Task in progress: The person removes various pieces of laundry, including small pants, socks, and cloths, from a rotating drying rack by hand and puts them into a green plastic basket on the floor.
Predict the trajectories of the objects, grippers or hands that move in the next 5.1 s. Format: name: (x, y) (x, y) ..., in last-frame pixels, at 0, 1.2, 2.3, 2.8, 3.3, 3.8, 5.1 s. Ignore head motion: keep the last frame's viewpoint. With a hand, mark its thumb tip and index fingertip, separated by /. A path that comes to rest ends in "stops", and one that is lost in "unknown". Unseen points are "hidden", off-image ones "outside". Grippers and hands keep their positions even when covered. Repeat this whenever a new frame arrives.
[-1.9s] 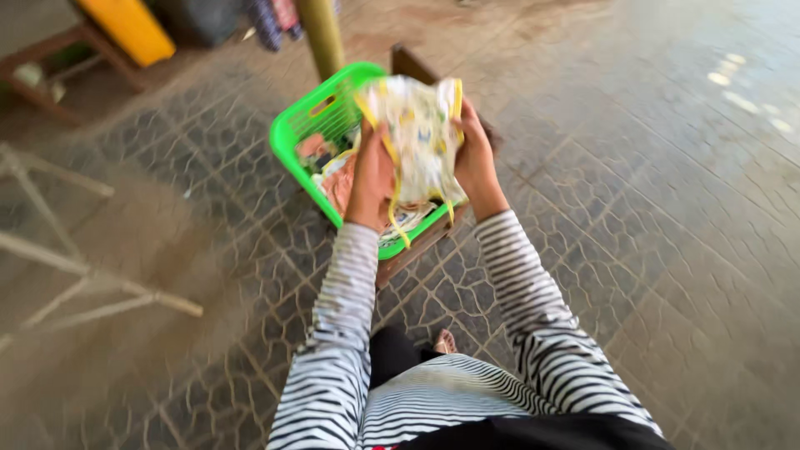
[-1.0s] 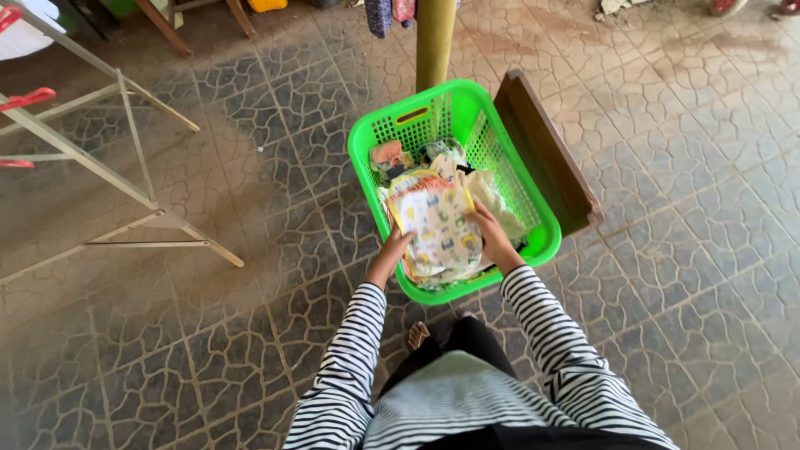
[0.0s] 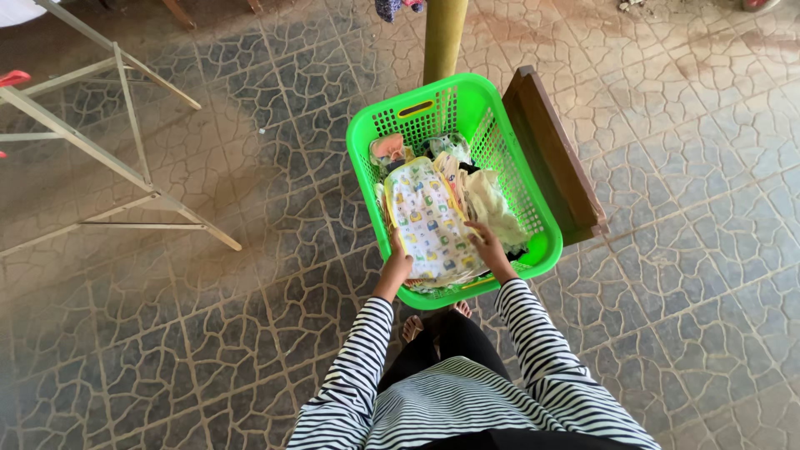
white printed baby cloth with yellow trim: (430, 222) (428, 210) (406, 213) (436, 219) (436, 219) (436, 219) hidden
left hand: (409, 256)/(397, 228) (447, 274)/(421, 235) (407, 226)/(396, 195) (395, 194)/(397, 191) (388, 255)/(387, 250) (447, 343)/(446, 339) outside
right hand: (466, 233)/(464, 220) (430, 274)/(435, 234) (405, 219)/(402, 181) (409, 196)/(409, 183) (454, 194)/(442, 199) (478, 256)/(467, 263) (412, 440)/outside

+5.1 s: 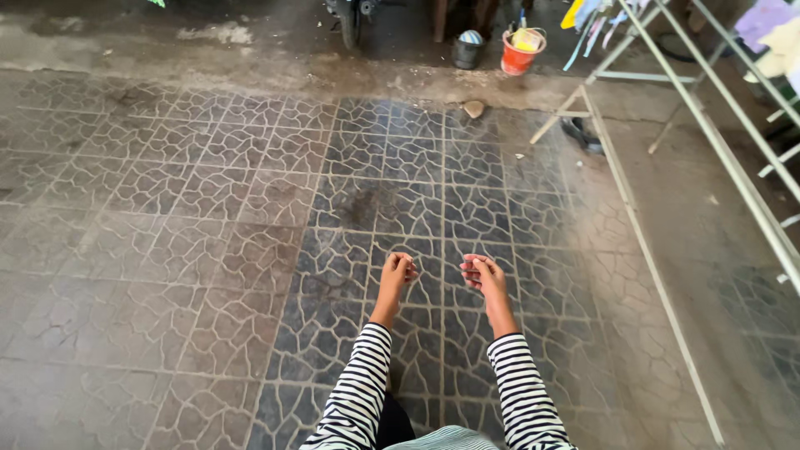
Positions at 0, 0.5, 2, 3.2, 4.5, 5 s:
left hand: (408, 258)/(410, 259) (371, 167)/(373, 170) (415, 2)/(417, 6) outside outside outside
right hand: (477, 261)/(468, 258) (435, 175)/(429, 176) (465, 3)/(461, 5) outside outside outside

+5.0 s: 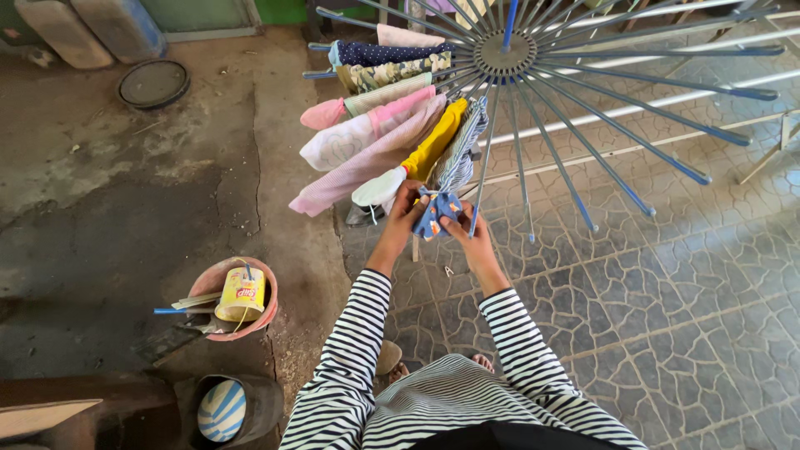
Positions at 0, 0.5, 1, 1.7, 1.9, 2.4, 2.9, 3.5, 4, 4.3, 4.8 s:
small blue patterned baby socks: (436, 214) (441, 219) (444, 216) (447, 219) (435, 221) (422, 227) (434, 282) (615, 396) outside outside outside
left hand: (427, 199)/(424, 189) (434, 201)/(440, 203) (439, 197)/(444, 193) (437, 202)/(434, 195) (422, 207)/(426, 199) (418, 255)/(415, 214) (415, 283)/(417, 258) (601, 371)/(595, 366) outside outside outside
right hand: (445, 221)/(446, 209) (448, 206)/(448, 198) (454, 193)/(453, 197) (449, 197)/(448, 191) (449, 206)/(443, 202) (438, 219)/(430, 222) (452, 273)/(445, 266) (649, 395)/(640, 389) outside outside outside

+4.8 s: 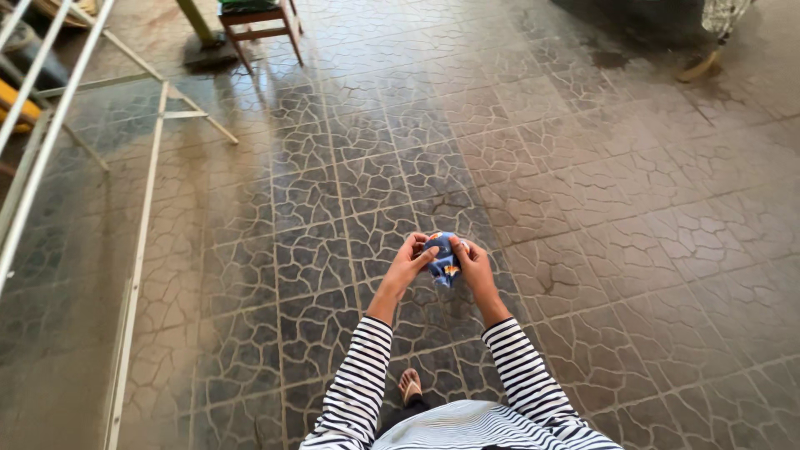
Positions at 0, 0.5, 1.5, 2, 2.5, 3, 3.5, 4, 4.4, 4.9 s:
small blue patterned baby socks: (442, 257) (446, 151) (441, 5) outside outside outside outside outside (255, 30) (215, 35)
left hand: (434, 251)/(431, 245) (432, 149)/(436, 156) (426, 4)/(433, 14) outside outside outside outside/(332, 3) (285, 30)/(289, 36) (256, 68)/(250, 75) (225, 75)/(216, 84)
right hand: (456, 240)/(446, 242) (465, 141)/(452, 149) (454, 2)/(447, 22) outside outside outside outside (293, 4)/(294, 13) (271, 46)/(267, 48) (240, 61)/(230, 60)

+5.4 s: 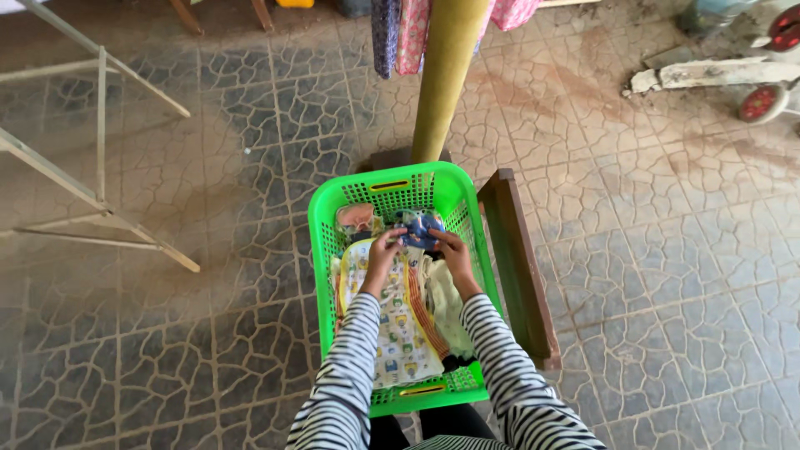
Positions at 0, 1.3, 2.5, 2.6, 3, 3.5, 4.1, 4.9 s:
small blue patterned baby socks: (419, 230) (416, 196) (505, 220) (505, 220) (505, 220) (505, 220) hidden hidden
left hand: (403, 239)/(406, 229) (405, 220)/(406, 197) (402, 236)/(399, 221) (412, 238)/(409, 230) (419, 297)/(427, 304) (411, 422)/(422, 430) outside outside
right hand: (436, 240)/(429, 228) (427, 218)/(422, 200) (448, 210)/(435, 205) (463, 215)/(450, 209) (497, 267)/(486, 271) (496, 348)/(520, 356) (430, 436)/(408, 423) outside

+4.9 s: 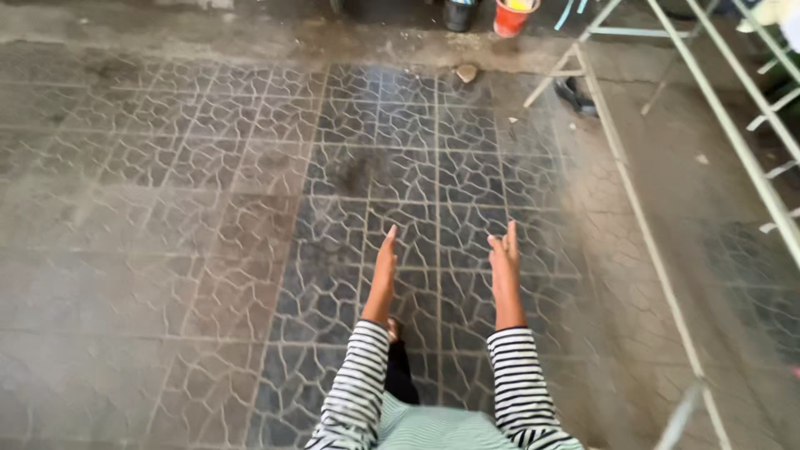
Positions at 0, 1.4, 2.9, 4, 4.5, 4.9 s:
left hand: (390, 242)/(394, 226) (377, 33)/(381, 23) outside outside outside outside
right hand: (490, 241)/(511, 222) (447, 2)/outside outside outside outside outside

